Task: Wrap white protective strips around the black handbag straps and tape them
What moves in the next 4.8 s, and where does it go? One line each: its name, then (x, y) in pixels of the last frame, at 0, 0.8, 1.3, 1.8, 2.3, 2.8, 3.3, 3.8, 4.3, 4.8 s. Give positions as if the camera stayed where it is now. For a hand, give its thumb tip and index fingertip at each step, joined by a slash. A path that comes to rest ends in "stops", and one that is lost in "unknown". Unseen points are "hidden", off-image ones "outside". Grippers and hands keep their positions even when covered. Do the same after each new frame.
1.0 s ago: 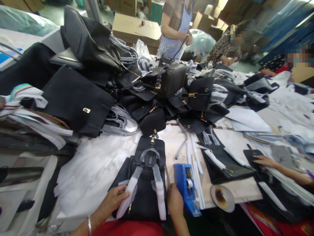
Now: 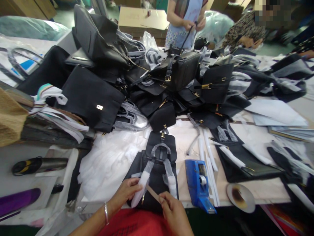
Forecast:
white protective paper strip: (154, 195) (146, 185) (141, 181) stops
left hand: (143, 185)/(145, 186) (144, 188)/(145, 183) (143, 187)/(135, 179) (143, 186)/(135, 180) (145, 187)/(141, 182) (144, 186)/(141, 185) (145, 186)/(142, 187) (144, 185)/(144, 183) (144, 186)/(143, 185) (144, 187)/(142, 185)
right hand: (162, 198)/(158, 203) (150, 186)/(149, 191) (146, 186)/(143, 186) (145, 185)/(142, 185) (146, 185)/(143, 186) (149, 188)/(149, 194) (148, 188)/(145, 192) (155, 183)/(149, 188) (144, 186)/(149, 189) (145, 184)/(149, 187)

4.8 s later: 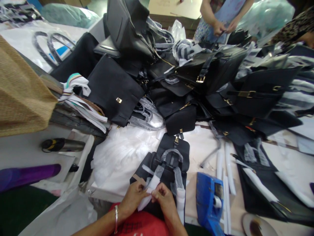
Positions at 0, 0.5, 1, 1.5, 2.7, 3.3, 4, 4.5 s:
left hand: (152, 193)/(150, 190) (152, 190)/(151, 190) (152, 191)/(151, 186) (152, 191)/(152, 186) (152, 191)/(152, 188) (153, 194)/(154, 189) (153, 193)/(150, 195) (151, 191)/(147, 196)
right hand: (153, 191)/(157, 195) (152, 195)/(157, 190) (159, 189)/(162, 193) (160, 190)/(160, 194) (156, 189)/(153, 189) (154, 188)/(159, 186) (153, 187)/(157, 183) (154, 188)/(160, 181)

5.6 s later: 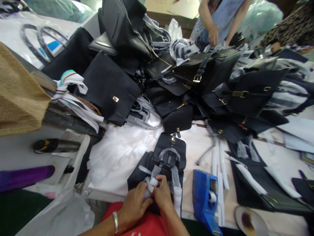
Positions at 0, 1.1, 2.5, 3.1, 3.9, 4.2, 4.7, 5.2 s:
black backpack with wrapped straps: (162, 177) (162, 179) (165, 179) (165, 182) (164, 183) (164, 184) stops
left hand: (149, 198)/(150, 189) (148, 194)/(152, 190) (153, 185)/(148, 186) (154, 185)/(148, 185) (153, 183)/(147, 184) (154, 184)/(148, 185) (155, 184)/(148, 186) (152, 183)/(147, 185)
right hand: (152, 186)/(156, 179) (156, 192)/(156, 199) (154, 188)/(155, 186) (188, 210)/(184, 206) (228, 231)/outside outside outside outside

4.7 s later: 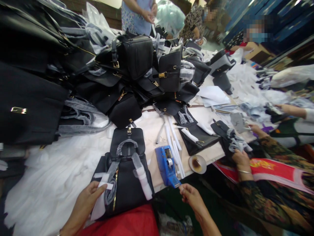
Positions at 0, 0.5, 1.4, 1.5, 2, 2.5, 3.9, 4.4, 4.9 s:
white protective paper strip: (106, 186) (106, 185) (103, 186) (102, 186) (100, 186) (102, 185) (101, 185) stops
small piece of clear tape: (179, 186) (181, 186) (133, 200) (115, 196) (102, 186) (105, 185) (105, 186) stops
left hand: (110, 183)/(106, 189) (107, 184)/(104, 190) (104, 184)/(103, 190) (104, 184)/(102, 190) (103, 183)/(99, 188) (103, 183)/(103, 186) (101, 182)/(101, 186) (102, 185)/(102, 187) (102, 185)/(103, 187)
right hand: (181, 188)/(182, 192) (180, 188)/(181, 192) (136, 202)/(133, 205) (120, 196)/(117, 202) (108, 187)/(103, 190) (109, 187)/(106, 183) (111, 184)/(110, 187) (109, 186)/(105, 190) (105, 187)/(108, 194)

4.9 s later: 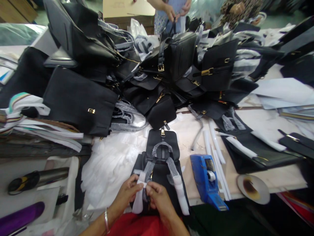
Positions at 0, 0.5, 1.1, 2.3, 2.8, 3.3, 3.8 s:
black backpack with wrapped straps: (160, 176) (159, 176) (157, 179) (154, 185) (153, 190) (158, 182) (157, 176)
left hand: (144, 183)/(143, 184) (145, 185)/(143, 185) (144, 185)/(142, 185) (144, 188)/(145, 193) (137, 187)/(141, 192) (133, 177)/(130, 170) unknown
right hand: (147, 185)/(148, 192) (146, 184)/(148, 189) (146, 186)/(143, 186) (141, 198)/(142, 190) (180, 203)/(179, 191) (187, 185)/(184, 182) (183, 182)/(179, 182)

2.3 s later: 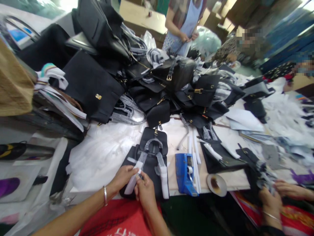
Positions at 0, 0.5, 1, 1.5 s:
white protective paper strip: (137, 170) (138, 170) (139, 170) (135, 164)
left hand: (140, 168)/(139, 175) (134, 166)/(136, 173) (129, 161)/(125, 157) unknown
right hand: (138, 174)/(137, 172) (169, 180)/(167, 174) (173, 174)/(169, 174) (171, 169)/(166, 171)

